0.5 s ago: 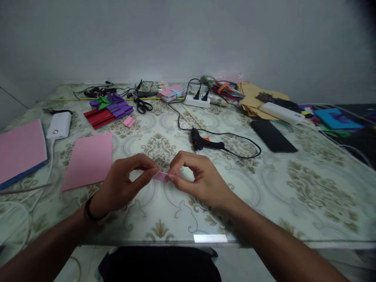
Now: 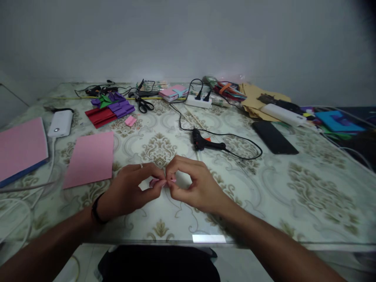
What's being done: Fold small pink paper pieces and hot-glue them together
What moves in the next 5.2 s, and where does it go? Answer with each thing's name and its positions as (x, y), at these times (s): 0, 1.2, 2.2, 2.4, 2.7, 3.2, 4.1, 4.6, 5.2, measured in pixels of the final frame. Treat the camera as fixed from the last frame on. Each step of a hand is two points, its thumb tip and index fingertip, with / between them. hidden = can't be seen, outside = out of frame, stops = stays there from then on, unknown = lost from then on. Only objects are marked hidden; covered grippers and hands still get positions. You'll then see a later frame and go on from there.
small pink paper square: (163, 183) (160, 184) (164, 173) (164, 165) (164, 167) (165, 165) (160, 165) (160, 167) (160, 173)
left hand: (160, 180)/(163, 182) (155, 183)/(158, 187) (156, 171)/(154, 175) (154, 165)/(154, 169) (161, 175)/(164, 172) (163, 178)/(164, 163) (160, 168)/(156, 160) (159, 170)/(161, 169) (161, 173)/(162, 174)
right hand: (169, 182)/(171, 186) (166, 185)/(167, 190) (176, 171)/(178, 176) (168, 167)/(171, 166) (164, 171)/(168, 160) (165, 171)/(162, 153) (168, 170)/(165, 158) (169, 170)/(168, 170) (168, 172)/(168, 176)

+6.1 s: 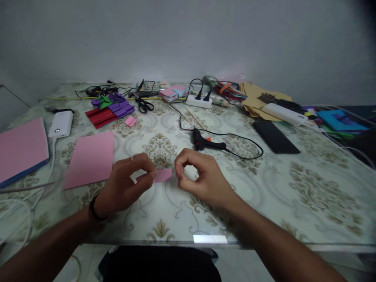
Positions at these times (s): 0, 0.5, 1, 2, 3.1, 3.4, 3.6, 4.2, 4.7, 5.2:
small pink paper square: (160, 175) (164, 190) (157, 178) (163, 171) (163, 178) (165, 189) (163, 187) (158, 164) (156, 178) (156, 175)
left hand: (153, 172)/(153, 179) (162, 179)/(165, 183) (150, 164)/(149, 171) (161, 173)/(166, 168) (160, 172)/(162, 176) (162, 178)/(166, 181) (161, 176)/(163, 181) (161, 167)/(156, 149) (161, 175)/(164, 160) (157, 169)/(157, 157)
right hand: (180, 176)/(179, 178) (172, 181)/(172, 182) (184, 171)/(184, 172) (172, 167)/(173, 170) (174, 171)/(175, 174) (173, 180)/(172, 182) (174, 179)/(176, 181) (174, 165)/(176, 166) (175, 174)/(165, 168) (167, 181)/(165, 181)

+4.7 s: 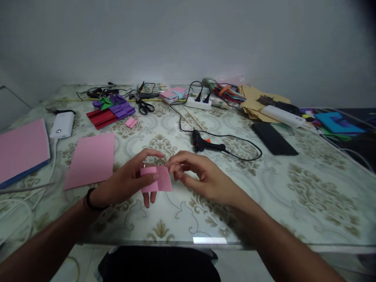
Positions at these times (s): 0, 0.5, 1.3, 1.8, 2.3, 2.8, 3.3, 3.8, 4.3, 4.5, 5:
small pink paper square: (157, 179) (157, 175) (157, 175) (153, 174) (158, 161) (163, 159) (164, 164) (165, 168) (164, 168) (164, 167) (163, 172)
left hand: (162, 175)/(164, 160) (158, 169)/(158, 158) (156, 164)/(154, 153) (153, 163)/(154, 152) (156, 163)/(150, 150) (159, 171)/(159, 172) (159, 170)/(156, 173) (158, 172)/(152, 176) (158, 171)/(150, 170) (157, 170)/(151, 153) (161, 170)/(160, 168)
right hand: (176, 175)/(166, 169) (168, 181)/(166, 181) (164, 184)/(156, 180) (161, 191)/(152, 185) (168, 175)/(161, 171) (170, 170)/(167, 168) (169, 169)/(174, 171) (167, 170)/(177, 176) (165, 167)/(172, 162) (163, 168)/(170, 182) (163, 169)/(175, 183)

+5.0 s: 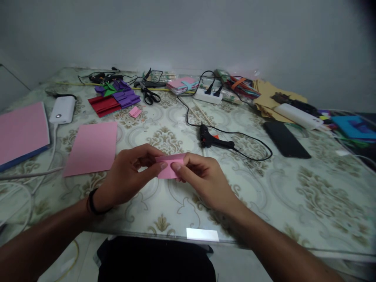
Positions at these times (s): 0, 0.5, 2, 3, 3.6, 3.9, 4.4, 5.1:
small pink paper square: (169, 166) (166, 164) (163, 174) (166, 171) (164, 170) (166, 181) (165, 176) (164, 178)
left hand: (167, 163)/(166, 162) (166, 167)/(162, 169) (165, 171)/(160, 183) (168, 176)/(164, 192) (166, 171)/(156, 178) (169, 177)/(158, 186) (169, 172)/(161, 180) (169, 173)/(157, 180)
right hand: (170, 163)/(181, 178) (168, 162)/(176, 177) (167, 170)/(171, 180) (169, 173)/(176, 181) (170, 174)/(177, 182) (171, 176)/(177, 182) (171, 173)/(181, 182) (167, 175)/(174, 179)

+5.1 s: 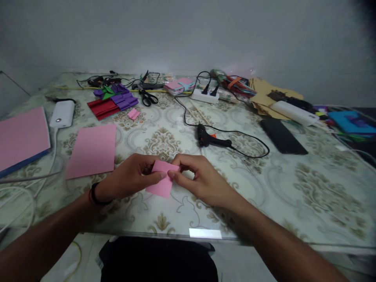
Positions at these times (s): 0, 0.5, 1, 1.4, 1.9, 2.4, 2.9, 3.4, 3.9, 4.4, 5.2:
small pink paper square: (162, 178) (160, 168) (157, 161) (160, 163) (169, 173) (170, 188) (168, 178) (169, 178) (170, 190) (171, 183) (169, 185)
left hand: (167, 173)/(156, 180) (165, 166)/(161, 170) (163, 159)/(161, 163) (164, 161)/(163, 164) (166, 172)/(168, 176) (168, 183)/(169, 190) (161, 177)/(162, 180) (164, 178)/(163, 182) (165, 185)/(164, 197) (162, 181)/(164, 186) (161, 184)/(164, 193)
right hand: (165, 174)/(172, 179) (170, 163)/(173, 166) (170, 173)/(162, 172) (174, 166)/(174, 160) (176, 174)/(176, 180) (170, 187)/(173, 191) (181, 177)/(184, 184) (174, 180)/(174, 184) (170, 187)/(170, 192) (173, 184)/(173, 188) (173, 186)/(172, 191)

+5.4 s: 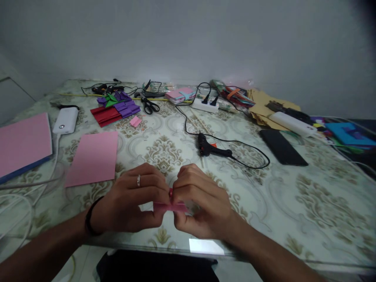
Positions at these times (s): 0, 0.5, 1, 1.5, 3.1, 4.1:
small pink paper square: (170, 205) (163, 192) (161, 177) (165, 179) (169, 184) (168, 194)
left hand: (167, 199)/(169, 209) (158, 191)/(160, 199) (155, 174)/(156, 179) (160, 177)/(161, 181) (164, 180)/(164, 180) (169, 193)/(171, 199)
right hand: (173, 200)/(173, 208) (183, 189)/(186, 197) outside outside outside (175, 194)/(174, 197)

